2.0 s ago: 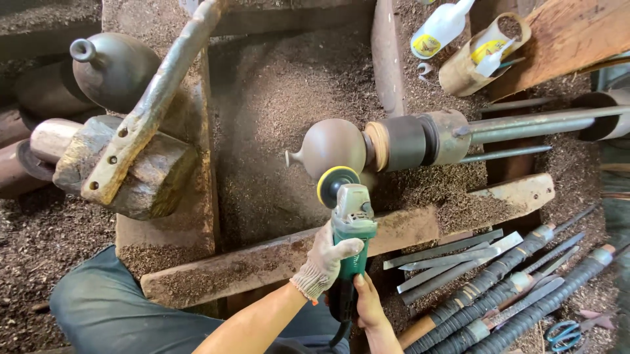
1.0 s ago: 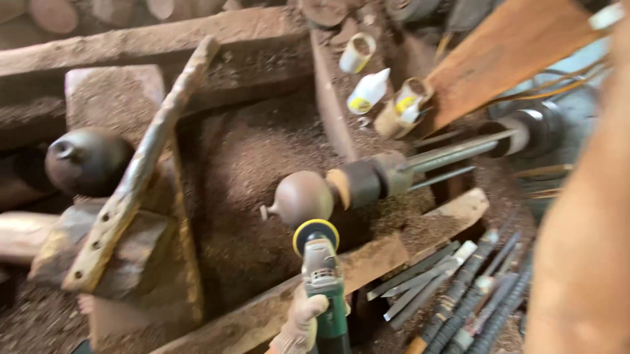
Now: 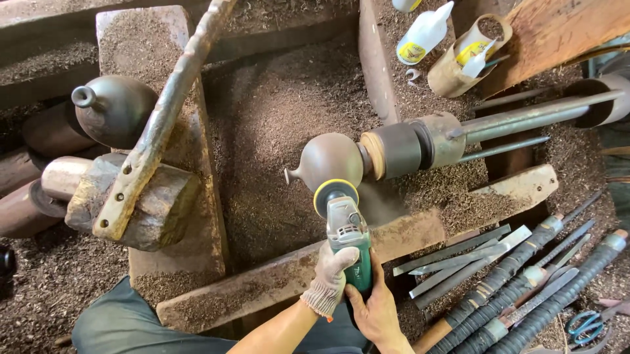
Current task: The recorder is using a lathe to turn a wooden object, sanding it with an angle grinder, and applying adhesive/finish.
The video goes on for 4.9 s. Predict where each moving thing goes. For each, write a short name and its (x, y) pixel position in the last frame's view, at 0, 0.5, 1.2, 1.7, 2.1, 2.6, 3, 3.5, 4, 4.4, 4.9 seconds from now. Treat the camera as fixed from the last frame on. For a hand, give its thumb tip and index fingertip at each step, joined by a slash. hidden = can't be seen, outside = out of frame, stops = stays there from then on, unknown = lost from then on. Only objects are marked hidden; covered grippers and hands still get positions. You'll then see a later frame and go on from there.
green angle grinder with yellow sanding pad: (349, 242) (365, 237) (379, 230) (382, 224) (366, 227) (357, 229) (350, 230) (352, 230) (364, 225) (376, 224) (358, 226)
left hand: (352, 252)/(360, 235) (379, 244)/(372, 225) (410, 237)/(381, 222) (398, 235)/(379, 216) (369, 237)/(365, 212) (354, 236)/(361, 213) (344, 236)/(359, 221) (349, 238)/(362, 222) (366, 233)/(368, 213) (381, 230)/(378, 213) (357, 233)/(363, 214)
right hand: (346, 286)/(373, 251) (361, 279)/(380, 252) (385, 264)/(383, 246) (384, 261)/(389, 241) (361, 267)/(384, 237) (352, 268)/(383, 234) (346, 270)/(380, 233) (351, 271)/(383, 235) (362, 267)/(389, 235) (374, 263)/(394, 237) (357, 267)/(385, 235)

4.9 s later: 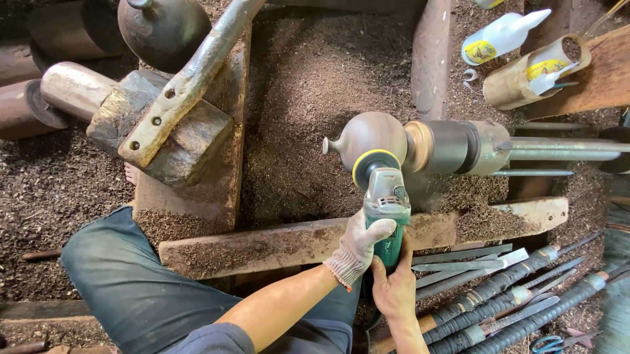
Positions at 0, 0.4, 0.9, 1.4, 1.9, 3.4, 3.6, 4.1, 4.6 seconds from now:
green angle grinder with yellow sanding pad: (386, 216) (367, 219) (289, 232) (286, 219) (284, 219) (329, 224) (335, 218) (330, 239) (368, 220)
left hand: (391, 223)/(394, 206) (362, 229)/(377, 215) (284, 248)/(305, 224) (270, 225)/(304, 210) (268, 224)/(302, 213) (299, 212)/(339, 211) (305, 211)/(347, 206) (324, 247)/(344, 226) (390, 230)/(390, 213)
right hand: (374, 256)/(407, 231) (355, 264)/(390, 234) (367, 151)/(389, 120) (373, 112)/(381, 104) (367, 101)/(377, 105) (390, 99)/(386, 94) (393, 94)/(387, 93) (433, 146)/(427, 139) (356, 287)/(381, 253)

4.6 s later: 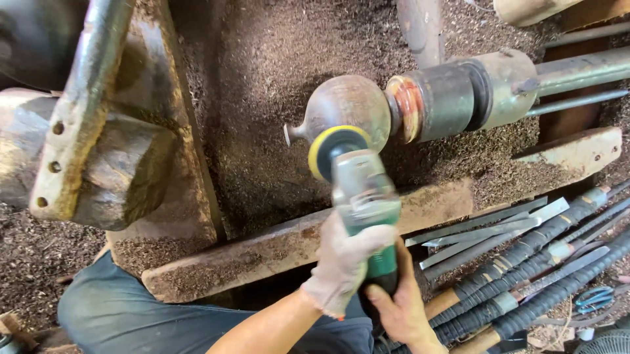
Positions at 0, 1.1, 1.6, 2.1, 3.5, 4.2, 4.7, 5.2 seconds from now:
green angle grinder with yellow sanding pad: (366, 211) (334, 202) (371, 191) (312, 208) (354, 219) (341, 231) (343, 225) (339, 233)
left hand: (387, 234)/(387, 206) (353, 217)/(360, 202) (389, 199)/(382, 182) (305, 200)/(332, 199) (352, 262)/(366, 224) (290, 227)/(346, 223) (291, 220)/(347, 212) (290, 227)/(345, 218)
right hand: (366, 286)/(393, 238) (331, 276)/(368, 225) (351, 272)/(370, 226) (319, 283)/(353, 223) (343, 300)/(381, 250) (337, 294)/(375, 246) stops

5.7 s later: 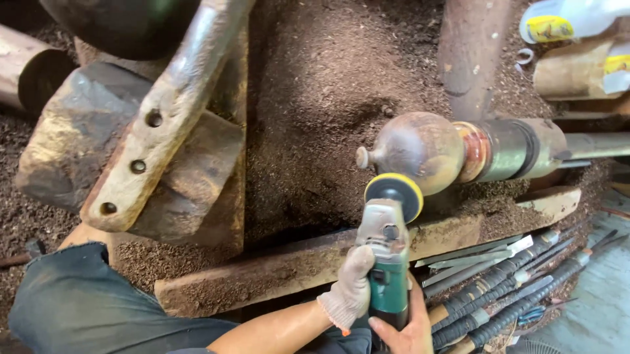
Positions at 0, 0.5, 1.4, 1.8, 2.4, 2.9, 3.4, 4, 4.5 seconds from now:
green angle grinder with yellow sanding pad: (387, 256) (427, 306) (386, 253) (385, 260) (385, 256) (381, 259) (388, 258) (384, 253) (390, 263)
left hand: (370, 252)/(405, 250) (408, 315)/(432, 291) (349, 240)/(403, 233) (346, 244)/(398, 242) (346, 241)/(399, 237) (346, 247)/(396, 239) (352, 244)/(403, 247) (346, 240)/(398, 244) (356, 251)/(403, 251)
right hand: (376, 318)/(406, 270) (522, 137)/(504, 129) (463, 119)/(453, 111) (466, 139)/(456, 123) (470, 177)/(468, 145) (440, 100)/(429, 109) (460, 128)/(445, 121) (470, 136)/(455, 124) (439, 118)/(422, 118)

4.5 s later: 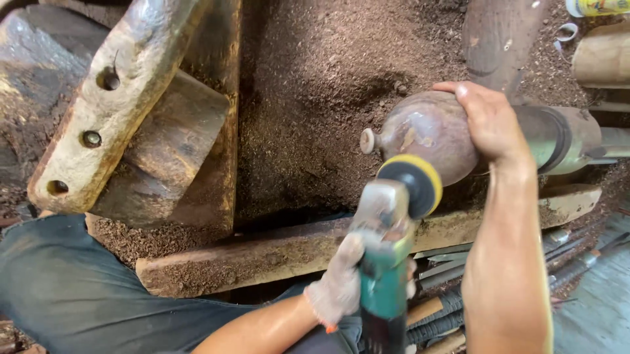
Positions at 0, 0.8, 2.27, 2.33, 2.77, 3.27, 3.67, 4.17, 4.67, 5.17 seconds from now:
green angle grinder with yellow sanding pad: (386, 256) (361, 257) (284, 249) (283, 249) (290, 242) (292, 233) (297, 239) stops
small white glue bottle with thin nozzle: hidden hidden outside outside outside (540, 136) (421, 214) (442, 209) (444, 209) (437, 211)
left hand: (348, 240)/(403, 242) (318, 232)/(382, 242) (224, 231)/(302, 216) (227, 240)/(293, 213) (261, 251)/(305, 218) (268, 248)/(308, 213) (274, 245)/(312, 219) (272, 243)/(318, 215) stops
right hand: (459, 89)/(438, 90) (480, 106)/(464, 93) (415, 128)/(444, 90) (415, 123)/(440, 90) outside (557, 158)/(573, 155) (407, 221)/(412, 213) (439, 213)/(435, 207) (436, 214)/(438, 209) (417, 212)/(433, 209)

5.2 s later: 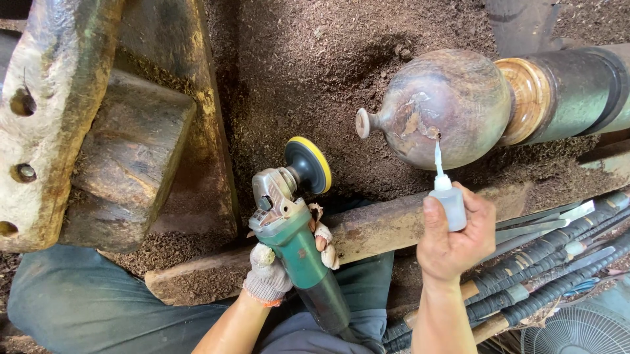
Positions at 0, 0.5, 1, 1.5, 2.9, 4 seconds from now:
small white glue bottle with thin nozzle: (448, 203) (449, 202) (444, 199) (439, 196) (432, 196) (423, 188)
right hand: (431, 200)/(452, 194) (427, 197)/(457, 190) (424, 195)/(453, 188) (421, 193)/(448, 186) (416, 194)/(441, 186) (411, 188)/(432, 181)

